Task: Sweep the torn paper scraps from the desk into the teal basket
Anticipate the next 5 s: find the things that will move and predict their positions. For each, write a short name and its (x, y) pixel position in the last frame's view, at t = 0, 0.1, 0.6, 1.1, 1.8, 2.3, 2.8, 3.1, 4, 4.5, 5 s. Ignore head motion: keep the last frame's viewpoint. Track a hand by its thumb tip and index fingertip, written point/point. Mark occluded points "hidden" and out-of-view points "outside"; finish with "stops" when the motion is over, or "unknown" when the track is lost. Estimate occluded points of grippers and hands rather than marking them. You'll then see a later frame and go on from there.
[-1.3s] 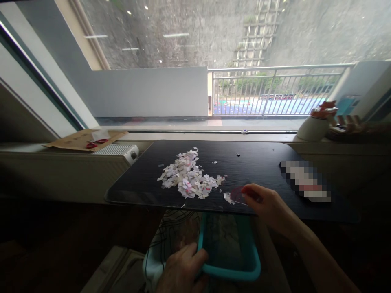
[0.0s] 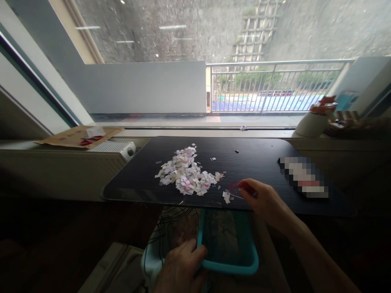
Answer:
teal plastic basket: (227, 240) (226, 240) (227, 241) (228, 241) (229, 241) (229, 241) (227, 240) (227, 240) (256, 250) (271, 249) (277, 254)
translucent pink plastic scraper: (236, 190) (237, 186) (231, 191) (224, 191) (241, 194) (231, 196) (237, 201) (241, 191) (223, 190) (225, 189) (220, 200)
left hand: (195, 271)/(203, 265) (196, 271)/(203, 264) (196, 269)/(203, 264) (196, 271)/(204, 264) (196, 271)/(204, 266) (197, 270)/(204, 265) (196, 267)/(201, 265) (195, 267)/(201, 264) (233, 283)/(232, 268) (249, 274)/(247, 262) (257, 273)/(252, 259)
right hand: (243, 189)/(238, 187) (244, 189)/(240, 186) (237, 191)/(233, 189) (231, 192)/(227, 191) (248, 197)/(244, 194) (240, 199)/(235, 197) (248, 205)/(243, 203) (249, 195)/(245, 193) (231, 190)/(225, 189) (233, 192)/(227, 193) (231, 198)/(225, 201)

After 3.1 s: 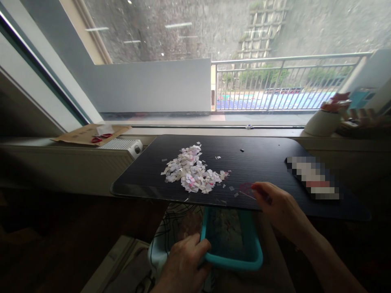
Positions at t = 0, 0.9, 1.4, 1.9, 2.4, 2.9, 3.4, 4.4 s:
teal plastic basket: (232, 238) (262, 250) (277, 249) (283, 255) (283, 255) (221, 237) stops
translucent pink plastic scraper: (247, 190) (228, 188) (230, 187) (226, 198) (238, 201) (216, 187) (224, 187) (217, 189)
left hand: (200, 263)/(206, 260) (238, 280)/(236, 266) (254, 273)/(252, 260) (262, 272)/(257, 258) (261, 271)/(255, 259) (190, 269)/(196, 262) (193, 272)/(201, 265) (194, 270)/(201, 263)
right hand: (255, 195)/(251, 192) (237, 188)/(230, 188) (239, 190)/(233, 191) (237, 197)/(231, 199) (251, 208)/(243, 208) (223, 187)/(219, 189) (229, 187)/(226, 187) (224, 191)/(221, 192)

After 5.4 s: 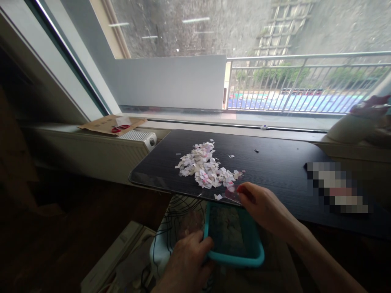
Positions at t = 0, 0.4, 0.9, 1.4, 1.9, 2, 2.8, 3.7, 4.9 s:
teal plastic basket: (233, 234) (231, 234) (228, 232) (245, 240) stops
translucent pink plastic scraper: (233, 194) (228, 195) (236, 195) (242, 193) (245, 192) (248, 191) (250, 189) (251, 187) (244, 187)
left hand: (204, 260)/(210, 256) (203, 258)/(208, 254) (201, 256)/(207, 253) (215, 266)/(220, 259) (215, 265)/(220, 259) (215, 264)/(220, 259) (214, 265)/(219, 260) (213, 265)/(220, 260) (217, 263)/(220, 258)
right hand: (240, 194)/(237, 196) (236, 195)/(231, 196) (245, 199)/(238, 199) (251, 196)/(245, 195) (254, 194)/(247, 194) (257, 193)/(251, 193) (260, 193)/(255, 193) (259, 189)/(256, 189) (252, 189)/(247, 189)

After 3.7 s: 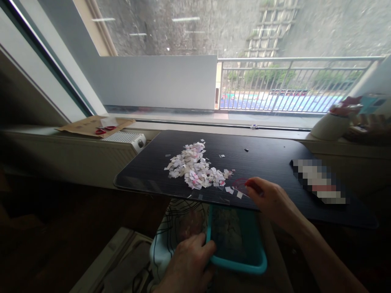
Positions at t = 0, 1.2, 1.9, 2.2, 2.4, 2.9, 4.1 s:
translucent pink plastic scraper: (241, 186) (234, 186) (248, 204) (228, 189) (223, 192) (221, 188) (208, 204)
left hand: (205, 267)/(211, 261) (208, 265)/(211, 259) (212, 256)/(216, 254) (209, 258)/(211, 254) (203, 256)/(207, 253) (207, 255)/(209, 252) (219, 259)/(217, 254)
right hand: (248, 188)/(245, 188) (241, 188)/(237, 188) (259, 206)/(251, 207) (239, 192)/(233, 192) (232, 194)/(226, 194) (229, 193)/(224, 193) (223, 205)/(217, 207)

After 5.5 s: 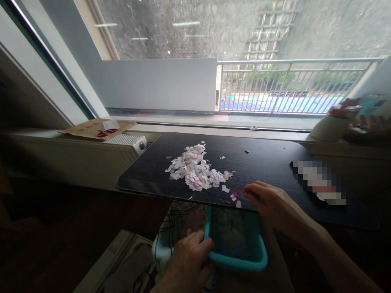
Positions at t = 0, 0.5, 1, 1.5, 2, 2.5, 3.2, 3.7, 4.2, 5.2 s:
translucent pink plastic scraper: (239, 192) (230, 185) (245, 203) (243, 192) (230, 185) (238, 191) (238, 193) (237, 194) (245, 195) (247, 194)
right hand: (247, 193)/(242, 196) (241, 188)/(237, 192) (256, 204)/(249, 207) (252, 196)/(245, 197) (236, 186)/(232, 187) (246, 191)/(241, 194) (248, 194)/(244, 196) (246, 195)/(241, 198) (255, 197)/(250, 199) (257, 197)/(252, 200)

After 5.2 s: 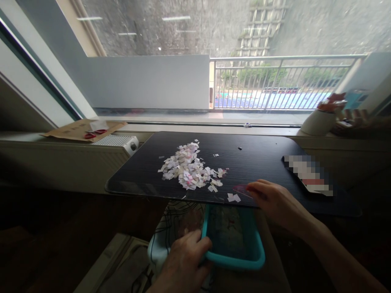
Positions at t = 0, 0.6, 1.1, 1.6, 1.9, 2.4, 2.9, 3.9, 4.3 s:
translucent pink plastic scraper: (241, 190) (237, 205) (234, 195) (235, 195) (234, 194) (240, 200) (228, 187) (236, 190) (240, 192)
right hand: (251, 193)/(246, 196) (249, 206)/(242, 208) (242, 195)/(238, 200) (246, 196)/(241, 200) (245, 195)/(240, 198) (252, 206)/(244, 208) (239, 188)/(234, 191) (245, 189)/(239, 193) (248, 193)/(244, 198)

